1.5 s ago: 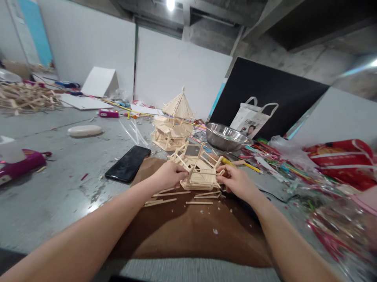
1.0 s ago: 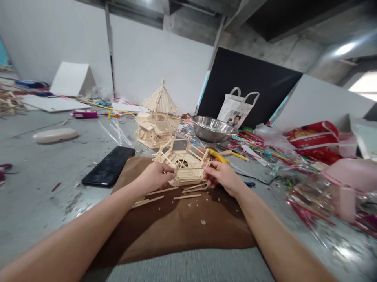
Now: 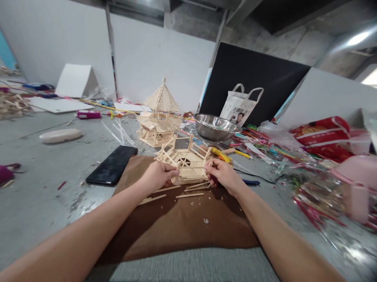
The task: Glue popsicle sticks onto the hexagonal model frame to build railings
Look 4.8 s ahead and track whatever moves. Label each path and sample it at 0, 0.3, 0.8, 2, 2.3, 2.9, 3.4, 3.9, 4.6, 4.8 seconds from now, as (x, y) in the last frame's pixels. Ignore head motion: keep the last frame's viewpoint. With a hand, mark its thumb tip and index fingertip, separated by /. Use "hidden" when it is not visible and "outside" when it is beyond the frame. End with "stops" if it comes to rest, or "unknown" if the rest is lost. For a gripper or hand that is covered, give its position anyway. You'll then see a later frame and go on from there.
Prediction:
left hand: (179, 173)/(175, 180) (178, 173)/(175, 179) (177, 172)/(176, 179) (177, 172)/(174, 179) (176, 172)/(175, 178) (175, 173)/(177, 173) (165, 160)/(162, 167) (157, 157)/(154, 164) (165, 177)/(167, 176) (165, 178)/(166, 176)
right hand: (204, 166)/(206, 168) (203, 171)/(206, 168) (204, 170)/(205, 168) (204, 173)/(204, 166) (206, 171)/(205, 166) (208, 169)/(206, 164) (212, 161)/(210, 161) (218, 157)/(217, 165) (211, 170)/(205, 163) (208, 171)/(203, 164)

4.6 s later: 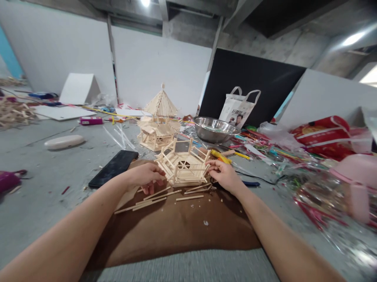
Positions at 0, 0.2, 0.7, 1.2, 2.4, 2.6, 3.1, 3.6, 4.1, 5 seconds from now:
left hand: (165, 180)/(167, 179) (165, 181)/(166, 179) (161, 172)/(162, 165) (161, 171)/(160, 161) (160, 169)/(156, 158) (159, 168)/(155, 157) (155, 168)/(153, 155) (155, 166)/(148, 149) (148, 156)/(145, 149) (146, 167)/(145, 170)
right hand: (210, 172)/(204, 165) (207, 173)/(202, 166) (202, 180)/(193, 170) (218, 159)/(215, 159) (206, 169)/(202, 162) (207, 170)/(202, 164) (205, 173)/(200, 169) (202, 179)/(193, 172) (216, 161)/(214, 160) (202, 188)/(206, 195)

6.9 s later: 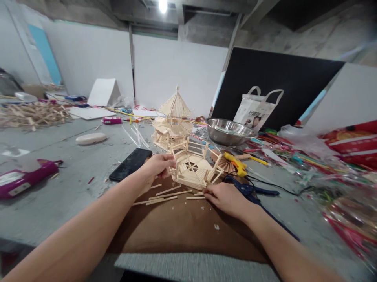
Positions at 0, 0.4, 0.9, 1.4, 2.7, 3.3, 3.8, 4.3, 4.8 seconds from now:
thin wooden stick: hidden hidden hidden hidden (209, 195) (203, 194) (206, 175) stops
left hand: (179, 162)/(179, 162) (186, 167)/(186, 163) (191, 167)/(190, 170) (195, 165)/(192, 172) (174, 157)/(173, 161) (179, 165)/(184, 161) (196, 179)/(194, 168) (197, 175)/(194, 174) (190, 170)/(188, 170)
right hand: (207, 193)/(208, 196) (214, 190)/(220, 198) (216, 192)/(225, 201) (216, 192)/(223, 201) (225, 200)/(225, 203) (212, 201)/(212, 204) (219, 174)/(218, 176) (217, 174)/(215, 175) (214, 180)/(212, 166)

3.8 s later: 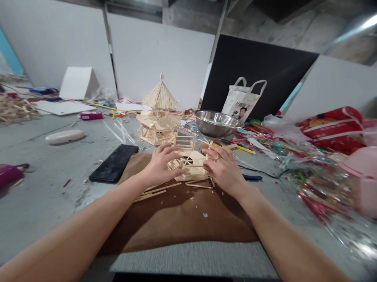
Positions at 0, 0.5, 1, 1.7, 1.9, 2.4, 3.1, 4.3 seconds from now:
left hand: (184, 172)/(182, 160) (185, 167)/(182, 166) (178, 163)/(176, 163) (177, 163)/(176, 163) (177, 163)/(176, 162) (174, 162)/(177, 148) (147, 141)/(149, 140) (151, 180)/(151, 183)
right hand: (206, 164)/(205, 166) (205, 164)/(203, 166) (201, 171)/(199, 157) (206, 172)/(205, 172) (205, 172)/(205, 173) (202, 156)/(199, 154) (191, 167)/(191, 167) (197, 181)/(198, 185)

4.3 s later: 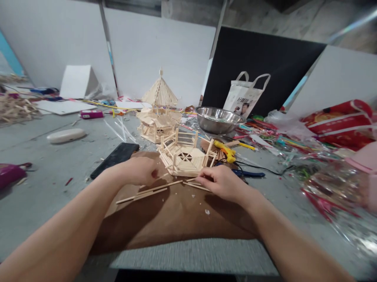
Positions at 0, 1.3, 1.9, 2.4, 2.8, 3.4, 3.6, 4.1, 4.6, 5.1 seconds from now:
left hand: (152, 178)/(152, 181) (179, 162)/(177, 162) (180, 162)/(177, 163) (179, 162)/(177, 162) (180, 162)/(177, 162) (179, 162)/(176, 161) (178, 163)/(177, 161) (178, 163)/(179, 157) (163, 162)/(166, 162) (177, 164)/(174, 169)
right hand: (198, 178)/(199, 182) (202, 162)/(200, 162) (201, 164)/(200, 152) (202, 162)/(201, 158) (202, 162)/(202, 160) (202, 164)/(201, 155) (202, 164)/(202, 150) (199, 163)/(196, 153) (197, 163)/(194, 157) (196, 162)/(194, 161)

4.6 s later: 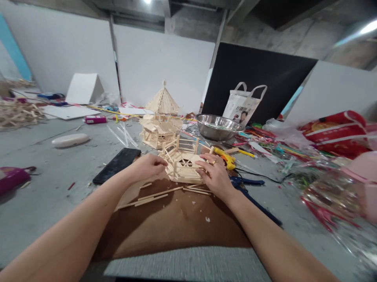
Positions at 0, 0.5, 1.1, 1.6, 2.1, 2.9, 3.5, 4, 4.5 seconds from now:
left hand: (164, 168)/(168, 168) (178, 170)/(175, 175) (178, 169)/(173, 175) (179, 169)/(173, 175) (179, 169)/(172, 176) (179, 169)/(172, 175) (177, 174)/(172, 175) (131, 160)/(127, 152) unknown

